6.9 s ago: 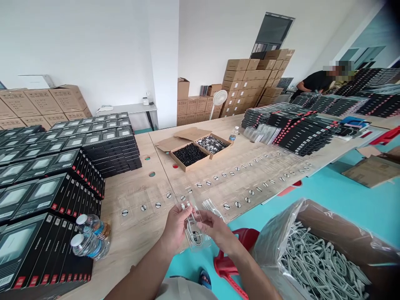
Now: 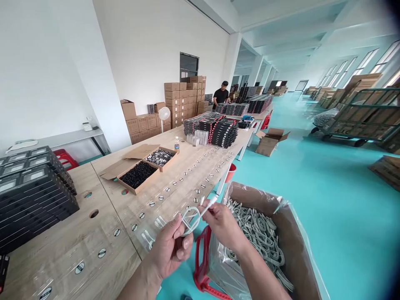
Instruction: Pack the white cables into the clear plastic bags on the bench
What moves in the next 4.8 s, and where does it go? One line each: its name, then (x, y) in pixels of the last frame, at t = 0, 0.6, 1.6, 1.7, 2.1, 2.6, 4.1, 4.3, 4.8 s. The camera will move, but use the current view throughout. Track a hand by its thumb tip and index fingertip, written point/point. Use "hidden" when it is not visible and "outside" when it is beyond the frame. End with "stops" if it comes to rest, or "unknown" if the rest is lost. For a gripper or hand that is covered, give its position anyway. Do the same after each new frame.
coiled white cable: (193, 218) (171, 211) (148, 215) (153, 222) (150, 238) (139, 232) (125, 227) (126, 227) (127, 222)
clear plastic bag with round sticker: (116, 228) (116, 228) (116, 228) (116, 228) (116, 228) (118, 226) (133, 223) (134, 222) (132, 218)
left hand: (180, 213)/(176, 237) (163, 203)/(160, 222) (134, 236)/(141, 240) (129, 249)/(131, 254) (120, 241)/(116, 242) (110, 244)/(117, 246) (119, 223)/(119, 224) (119, 217)/(120, 221) (117, 213)/(119, 219)
right hand: (197, 208)/(199, 219) (179, 199)/(178, 190) (144, 201)/(145, 203) (147, 207)/(147, 210) (144, 223)/(145, 231) (127, 227)/(135, 230) (125, 227)/(128, 239) (125, 227)/(127, 238) (126, 225)/(126, 232)

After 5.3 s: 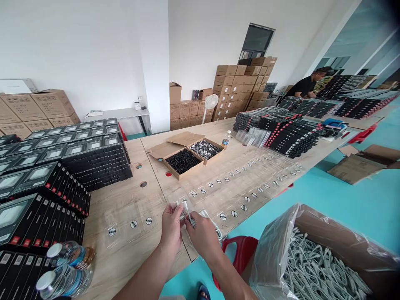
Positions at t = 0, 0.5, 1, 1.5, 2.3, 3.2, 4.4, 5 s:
coiled white cable: (188, 214) (193, 225) (191, 229) (195, 220) (190, 222) (193, 223) (200, 238) (200, 238)
clear plastic bag with round sticker: (184, 208) (189, 219) (188, 224) (193, 218) (188, 220) (192, 222) (199, 236) (199, 236)
left hand: (183, 202)/(180, 208) (188, 205)/(187, 204) (193, 208)/(189, 210) (183, 196)/(182, 200) (184, 198)/(180, 200) (192, 210)/(189, 202) unknown
right hand: (189, 220)/(187, 222) (196, 213)/(195, 221) (198, 218)/(198, 229) (202, 225)/(201, 212) (193, 233)/(197, 227) (195, 229)/(195, 227) (305, 283)/(299, 278) unknown

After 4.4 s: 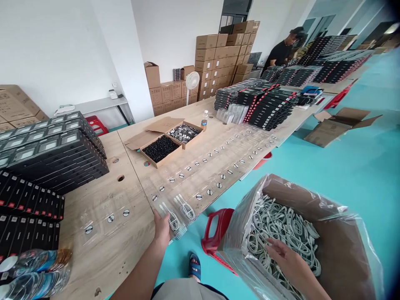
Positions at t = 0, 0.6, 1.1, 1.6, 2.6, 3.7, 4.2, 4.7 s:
coiled white cable: hidden hidden (344, 261) (194, 233) (145, 210) (147, 203) (145, 202) (150, 208)

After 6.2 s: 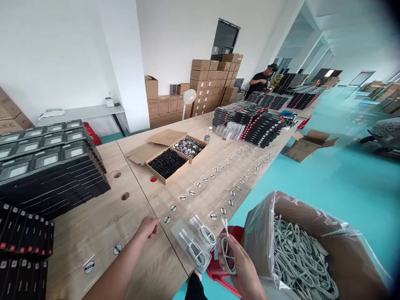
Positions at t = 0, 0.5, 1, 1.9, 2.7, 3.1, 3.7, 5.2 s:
coiled white cable: (227, 250) (217, 222) (180, 212) (161, 251) (162, 250) (158, 247) (156, 238) (155, 244)
clear plastic bag with round sticker: (165, 216) (165, 216) (166, 226) (158, 243) (158, 245) (155, 245) (153, 237) (157, 243)
left hand: (162, 217)/(157, 223) (151, 211)/(148, 218) (166, 219)/(160, 226) (153, 228)/(154, 236) (153, 234)/(154, 229) (149, 225)/(147, 232) (149, 226)/(146, 228) (149, 222)/(148, 224)
right hand: (226, 233)/(220, 237) (214, 215)/(213, 222) (177, 221)/(178, 216) (156, 234)/(158, 245) (155, 241)/(158, 245) (150, 241)/(153, 245) (154, 237)/(156, 240) (163, 243)/(161, 240)

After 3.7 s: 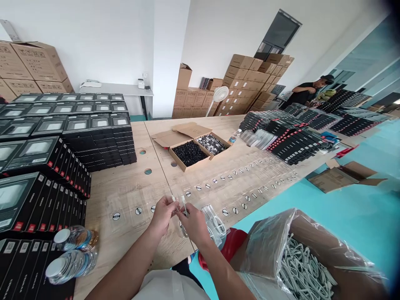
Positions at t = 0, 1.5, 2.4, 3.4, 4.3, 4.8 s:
coiled white cable: (182, 212) (185, 215) (188, 217) (190, 218) stops
clear plastic bag with round sticker: (178, 211) (184, 216) (190, 219) (190, 217) (191, 223) (191, 219)
left hand: (180, 200)/(175, 201) (183, 195)/(180, 198) (187, 198)/(186, 200) (190, 201)/(186, 195) (186, 204)/(183, 200) (190, 204)/(188, 198)
right hand: (179, 210)/(180, 214) (191, 217)/(188, 214) (194, 215)/(193, 210) (193, 222)/(191, 218) (197, 213)/(195, 219) (196, 210)/(192, 213)

